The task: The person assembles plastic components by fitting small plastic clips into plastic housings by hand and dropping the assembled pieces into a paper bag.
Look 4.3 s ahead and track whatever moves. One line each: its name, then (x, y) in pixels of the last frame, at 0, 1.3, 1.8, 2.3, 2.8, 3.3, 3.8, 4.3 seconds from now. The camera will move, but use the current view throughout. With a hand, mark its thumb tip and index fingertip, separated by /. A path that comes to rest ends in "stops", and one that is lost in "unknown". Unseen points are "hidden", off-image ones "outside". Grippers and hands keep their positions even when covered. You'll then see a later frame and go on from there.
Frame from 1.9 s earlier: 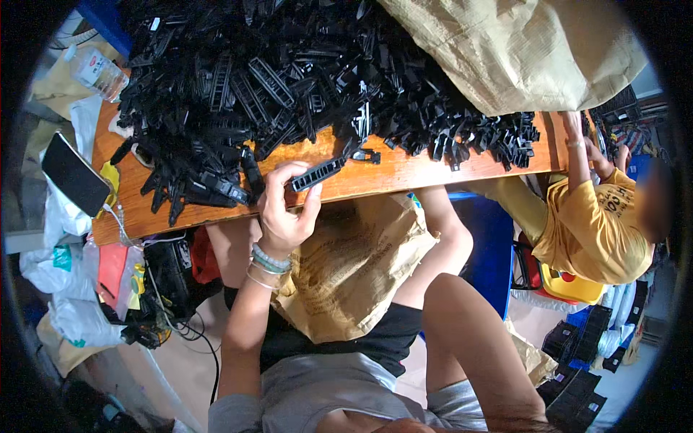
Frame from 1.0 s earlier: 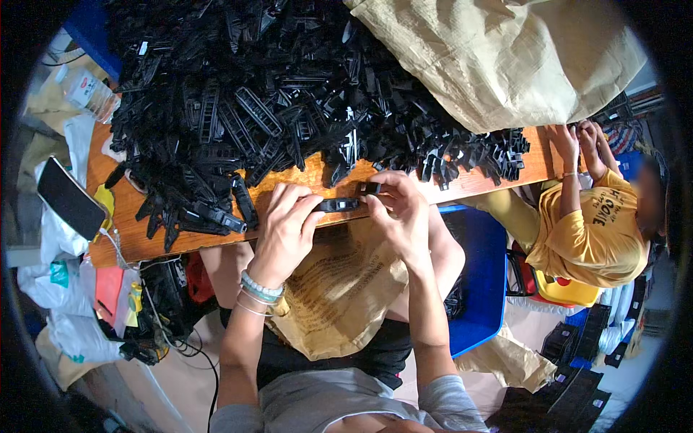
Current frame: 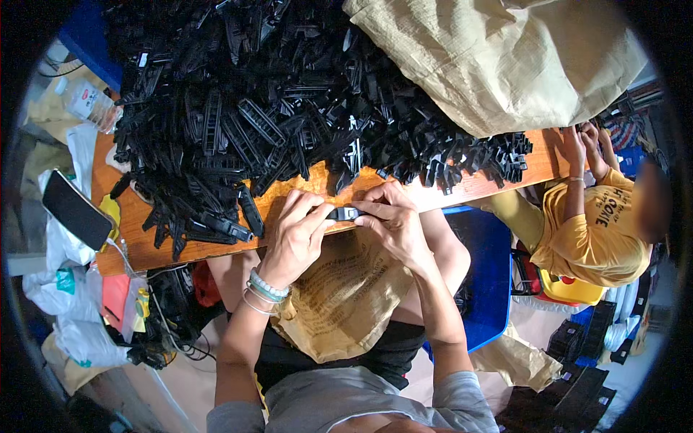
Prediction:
black plastic housing: (336, 214) (343, 205) (343, 204) (344, 208) (346, 210) (344, 210) (367, 256) (362, 275)
small black plastic clip: hidden hidden hidden (386, 190) (367, 210) (358, 209) (377, 258) (373, 274)
left hand: (328, 221)/(330, 205) (330, 214)/(337, 201) (332, 211)/(333, 195) (329, 210)/(329, 190) (328, 215)/(329, 193) (330, 214)/(333, 192) (345, 266)/(358, 241) (343, 286)/(351, 267)
right hand: (356, 222)/(355, 204) (370, 181)/(379, 173) (373, 175)/(385, 173) (381, 197)/(391, 177) (371, 221)/(373, 201) (363, 219)/(363, 199) (357, 270)/(361, 244) (353, 288)/(347, 267)

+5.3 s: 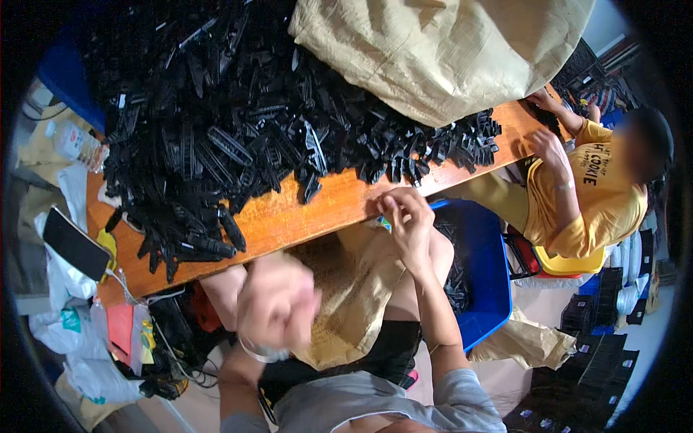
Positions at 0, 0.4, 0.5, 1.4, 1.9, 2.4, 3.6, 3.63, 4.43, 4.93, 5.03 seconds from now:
small black plastic clip: hidden hidden hidden (383, 198) (355, 199) (365, 199) (335, 196) (337, 196) (346, 214) (333, 219) (334, 218)
left hand: (321, 320)/(313, 319) outside outside outside/(134, 406) (201, 411)/(340, 333) outside/(303, 384) (301, 163)/(311, 143) (303, 168)/(308, 147) (311, 223)/(312, 209) stops
right hand: (385, 204)/(387, 199) (391, 180)/(398, 176) (392, 183)/(399, 178) (385, 207)/(390, 202) (364, 209)/(368, 202) (365, 209)/(370, 202) (341, 203)/(333, 189) (341, 205)/(334, 189) (352, 221)/(344, 204) (343, 225)/(336, 209) (343, 226)/(339, 209)

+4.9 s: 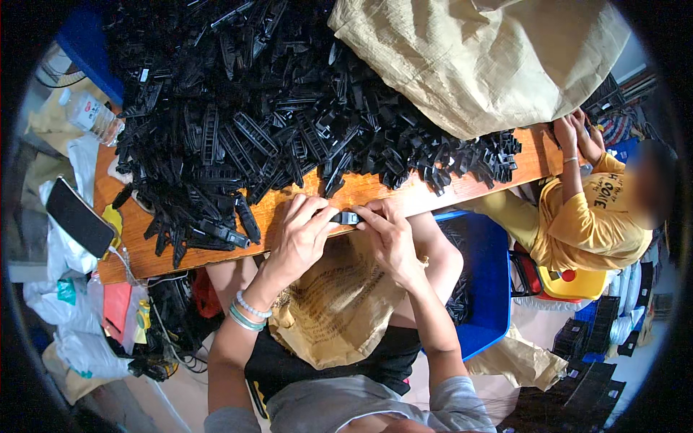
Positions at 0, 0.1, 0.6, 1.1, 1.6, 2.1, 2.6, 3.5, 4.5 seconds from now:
small black plastic clip: (350, 218) (351, 217) (350, 218) (360, 228) hidden hidden hidden hidden hidden
black plastic housing: (337, 175) (337, 175) (337, 175) (337, 175) (337, 175) (342, 202) (346, 220) (336, 220) hidden
small black plastic clip: hidden hidden hidden hidden hidden hidden (367, 211) (347, 222) hidden
left hand: (332, 222)/(333, 208) (332, 222)/(334, 209) (330, 223)/(335, 209) (335, 227)/(338, 207) (344, 194)/(330, 176) (332, 215)/(323, 204) (329, 225)/(328, 211) (327, 229)/(329, 216) (337, 210)/(342, 185)
right hand: (358, 225)/(353, 208) (358, 226)/(356, 208) (354, 227)/(354, 210) (354, 238)/(360, 219) (387, 174)/(393, 162) (391, 180)/(397, 172) (372, 216)/(363, 196) (359, 228)/(350, 209) (374, 196)/(373, 183)

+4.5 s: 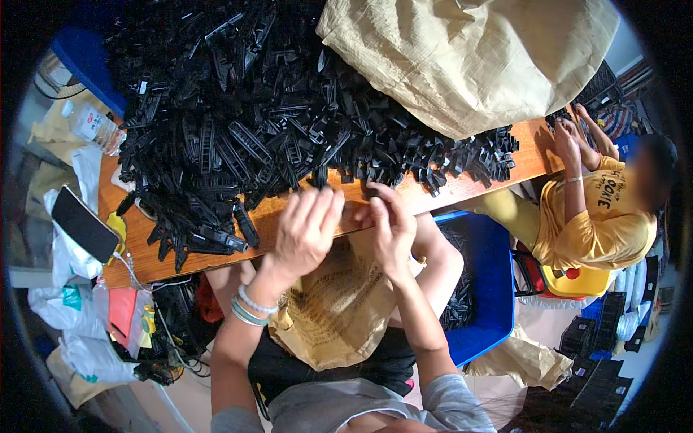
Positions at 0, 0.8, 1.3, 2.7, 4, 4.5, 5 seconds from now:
black plastic housing: (321, 175) (332, 215) (329, 219) hidden hidden hidden hidden
small black plastic clip: (370, 192) (360, 217) (338, 219) hidden hidden hidden hidden
black plastic housing: hidden hidden hidden hidden hidden (318, 214) (345, 223)
left hand: (332, 214)/(336, 190) (323, 221)/(318, 204) (321, 225)/(322, 208) (323, 225)/(321, 214) (297, 196)/(303, 174) (308, 228)/(309, 210) (336, 226)/(333, 217)
right hand: (369, 200)/(367, 186) (356, 226)/(363, 206) (340, 230)/(344, 211) (358, 221)/(353, 208) (392, 184)/(412, 175) (389, 197)/(388, 185) (385, 198)/(387, 188)

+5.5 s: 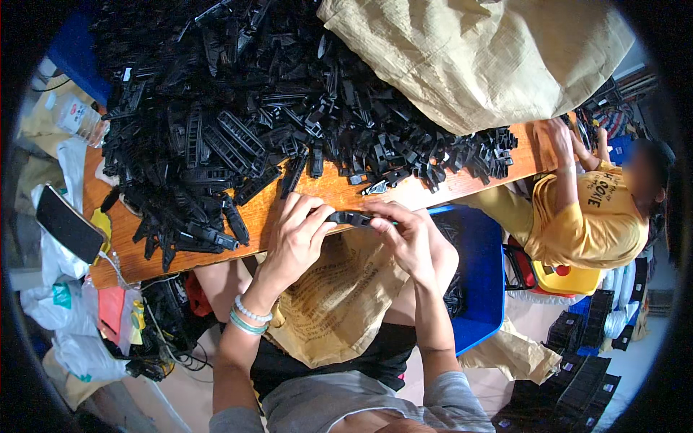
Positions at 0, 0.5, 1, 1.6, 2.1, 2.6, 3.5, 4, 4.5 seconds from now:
black plastic housing: (381, 185) (381, 185) (381, 185) (382, 188) (358, 206) (353, 208) hidden hidden hidden
small black plastic clip: hidden hidden hidden hidden (387, 188) (374, 205) hidden hidden hidden
black plastic housing: (315, 161) (315, 161) (315, 161) (315, 161) (315, 161) (315, 161) (332, 181) (341, 193) (359, 206)
small black plastic clip: hidden hidden hidden hidden hidden hidden (385, 191) (394, 198) (371, 212)
left hand: (330, 222)/(330, 211) (331, 221)/(330, 210) (336, 226)/(334, 210) (364, 199)/(367, 187) (331, 214)/(347, 198) (339, 213)/(335, 202) (328, 165)/(316, 157) (332, 189)/(335, 175) (340, 210)/(347, 188)
right hand: (371, 220)/(364, 207) (366, 224)/(366, 207) (360, 225)/(358, 208) (405, 188)/(400, 176) (391, 195)/(387, 183) (386, 211)/(381, 195) (376, 187)/(384, 179) (393, 201)/(401, 184) (370, 227)/(378, 207)

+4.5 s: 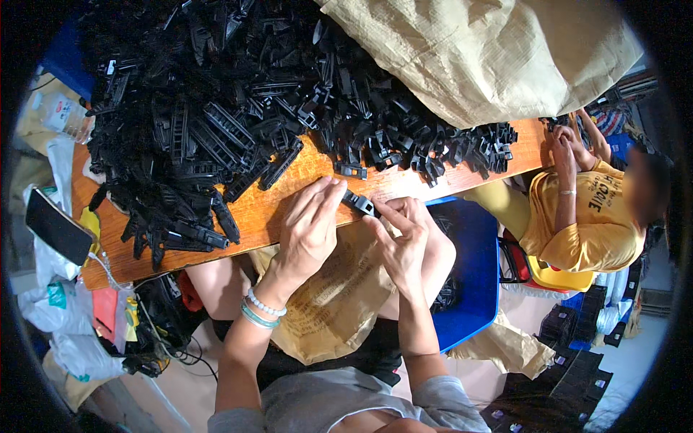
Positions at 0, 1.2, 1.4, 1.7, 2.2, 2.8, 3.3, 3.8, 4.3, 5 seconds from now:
black plastic housing: (281, 165) (315, 208) (321, 207) (323, 209) hidden hidden hidden hidden hidden hidden
small black plastic clip: (350, 170) (344, 200) (352, 202) (338, 207) hidden hidden hidden hidden hidden hidden
black plastic housing: (246, 181) (246, 181) (246, 181) (246, 181) (255, 177) (267, 172) (307, 191) (316, 195) (320, 200) hidden
small black plastic clip: hidden hidden hidden hidden hidden (343, 190) (355, 188) (340, 195) (333, 203) hidden
left hand: (333, 204)/(341, 182) (303, 212)/(305, 195) (303, 212)/(304, 194) (313, 217)/(316, 201) (269, 188)/(259, 177) (273, 192)/(271, 173) (306, 210)/(309, 186) (296, 208)/(301, 181) (302, 209)/(310, 188) (318, 182)/(325, 151)
right hand: (365, 221)/(373, 201) (348, 208)/(346, 189) (358, 215)/(352, 193) (346, 219)/(340, 198) (339, 158)/(349, 151) (342, 196)/(341, 170) (349, 201)/(356, 177) (341, 207)/(347, 187) (336, 214)/(342, 192) (346, 173)/(351, 159)

